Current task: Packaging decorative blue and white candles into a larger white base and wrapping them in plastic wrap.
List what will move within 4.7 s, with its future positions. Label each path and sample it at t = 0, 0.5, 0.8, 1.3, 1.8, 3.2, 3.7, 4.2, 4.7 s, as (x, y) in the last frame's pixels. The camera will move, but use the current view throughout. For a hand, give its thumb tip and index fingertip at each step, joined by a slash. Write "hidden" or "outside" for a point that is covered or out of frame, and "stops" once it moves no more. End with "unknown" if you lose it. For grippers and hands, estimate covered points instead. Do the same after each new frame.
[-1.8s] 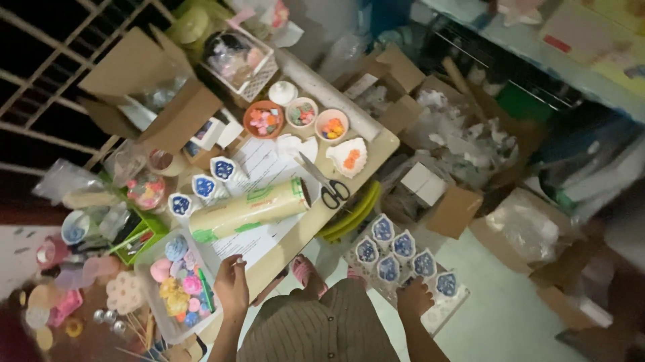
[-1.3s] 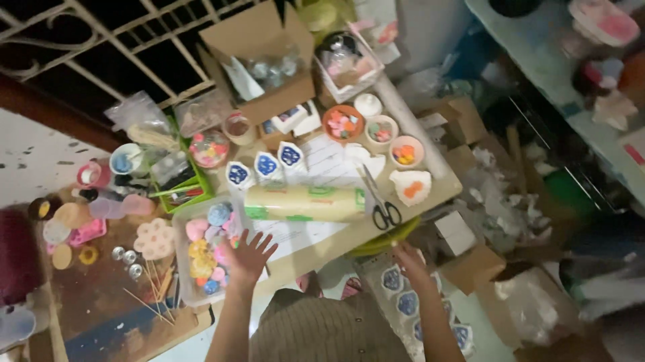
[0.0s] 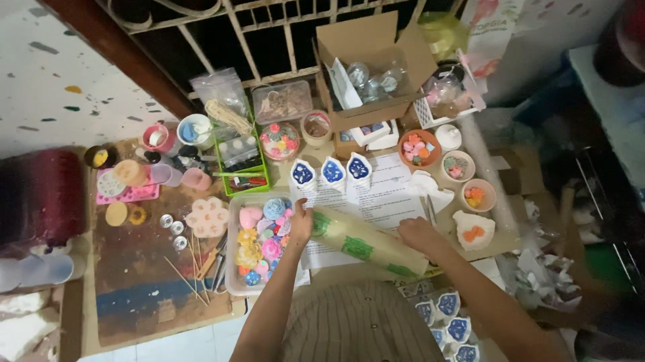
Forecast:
roll of plastic wrap: (367, 243) (366, 243) (363, 246) (360, 258) (367, 242) (362, 237) stops
blue and white shell candle: (359, 170) (359, 170) (359, 170) (359, 170) (359, 170) (358, 177) (355, 203) (349, 205) (385, 185)
left hand: (309, 209)/(305, 199) (319, 219)/(322, 217) (312, 229)/(315, 225) (295, 256)/(297, 254) (303, 239)/(305, 240) (318, 211)/(320, 209) (338, 218)/(346, 215) (337, 208)/(339, 209) (315, 205)/(316, 205)
right hand: (402, 237)/(406, 235) (407, 247)/(411, 241) (405, 261)/(402, 254) (423, 287)/(414, 279) (438, 241)/(435, 243) (350, 187)/(370, 170) (344, 220)/(367, 197) (370, 205)/(366, 195) (397, 194)/(397, 190)

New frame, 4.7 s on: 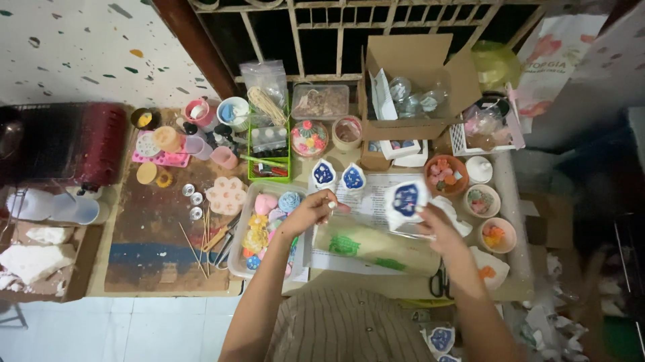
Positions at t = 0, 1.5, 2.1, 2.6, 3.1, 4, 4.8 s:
blue and white shell candle: (406, 203) (361, 240) (366, 232) (369, 231) (371, 222) (382, 225) (385, 218)
left hand: (334, 206)/(335, 206) (367, 187)/(368, 187) (373, 226)/(379, 223) (362, 198)/(366, 199) (369, 173)/(370, 175) (386, 230)/(389, 229) (383, 202)/(390, 207)
right hand: (418, 214)/(418, 210) (372, 247)/(373, 228) (375, 243)/(379, 210) (375, 241)/(378, 210) (379, 233)/(388, 212) (385, 239)/(401, 204) (388, 230)/(389, 218)

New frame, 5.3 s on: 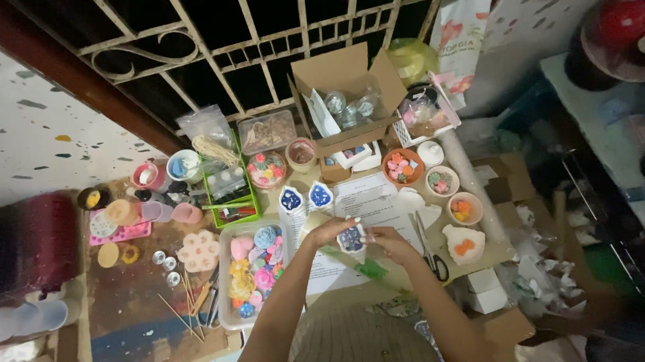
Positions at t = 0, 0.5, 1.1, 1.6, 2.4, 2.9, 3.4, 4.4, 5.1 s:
blue and white shell candle: (352, 238) (349, 235) (350, 239) (355, 246) (356, 252) (355, 252) (357, 250) (348, 226) (349, 228)
black-handled scissors: (428, 251) (428, 251) (428, 251) (428, 251) (428, 251) (428, 251) (428, 251) (423, 252) (453, 277)
left hand: (355, 220)/(356, 228) (349, 217)/(354, 223) (346, 224)/(353, 224) (352, 231)/(361, 230) (353, 236)/(356, 233) (352, 238)/(359, 229) (354, 239)/(357, 228) (346, 208)/(351, 217) (347, 209)/(350, 215)
right hand: (367, 240)/(363, 232) (386, 261)/(381, 250) (399, 229)/(399, 229) (375, 236)/(367, 229) (372, 234)/(371, 228) (368, 226)/(367, 223) (365, 225)/(363, 222) (422, 264)/(435, 256) (465, 296)/(475, 294)

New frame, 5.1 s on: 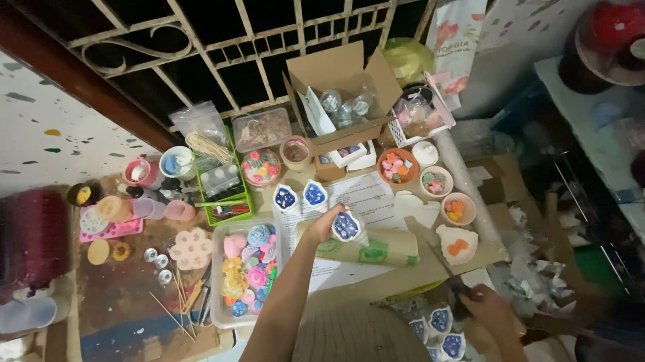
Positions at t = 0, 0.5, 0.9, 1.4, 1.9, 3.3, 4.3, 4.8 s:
blue and white shell candle: (347, 226) (345, 229) (344, 227) (340, 218) (335, 214) (322, 196) (322, 212) (318, 221)
black-handled scissors: (450, 276) (417, 255) (419, 252) (414, 251) (397, 247) (417, 247) (419, 258) (422, 270)
left hand: (345, 207)/(348, 214) (343, 209)/(347, 217) (342, 208)/(347, 215) (332, 199)/(340, 204) (326, 197)/(336, 202) (296, 189)/(320, 185) (326, 230)/(327, 196) (291, 223)/(311, 206)
right hand: (461, 295)/(471, 292) (437, 271)/(438, 243) (444, 271)/(445, 245) (441, 265)/(435, 242) (420, 262)/(418, 243) (415, 262)/(428, 257) (406, 204)/(389, 204) (346, 228)/(348, 214)

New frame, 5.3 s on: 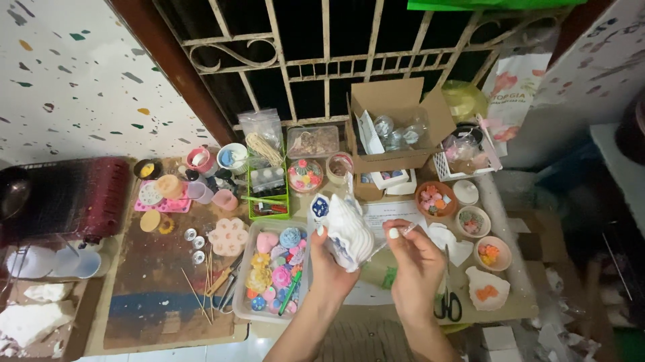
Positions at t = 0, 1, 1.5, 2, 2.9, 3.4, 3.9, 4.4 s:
blue and white shell candle: (349, 232) (347, 225) (352, 231) (356, 248) (375, 287) (377, 302) (353, 276) (399, 266)
left hand: (321, 229)/(344, 213) (321, 210)/(360, 210) (324, 213)/(365, 213) (317, 230)/(373, 232) (370, 311)/(387, 254) (378, 338)/(385, 275) (349, 305)/(346, 234) (395, 249)/(408, 254)
right hand: (393, 234)/(394, 232) (372, 258)/(379, 246) (371, 266)/(380, 261) (406, 243)/(412, 243) (419, 261)/(405, 236) (401, 240)/(394, 241) (364, 245)/(359, 249) (416, 284)/(415, 268)

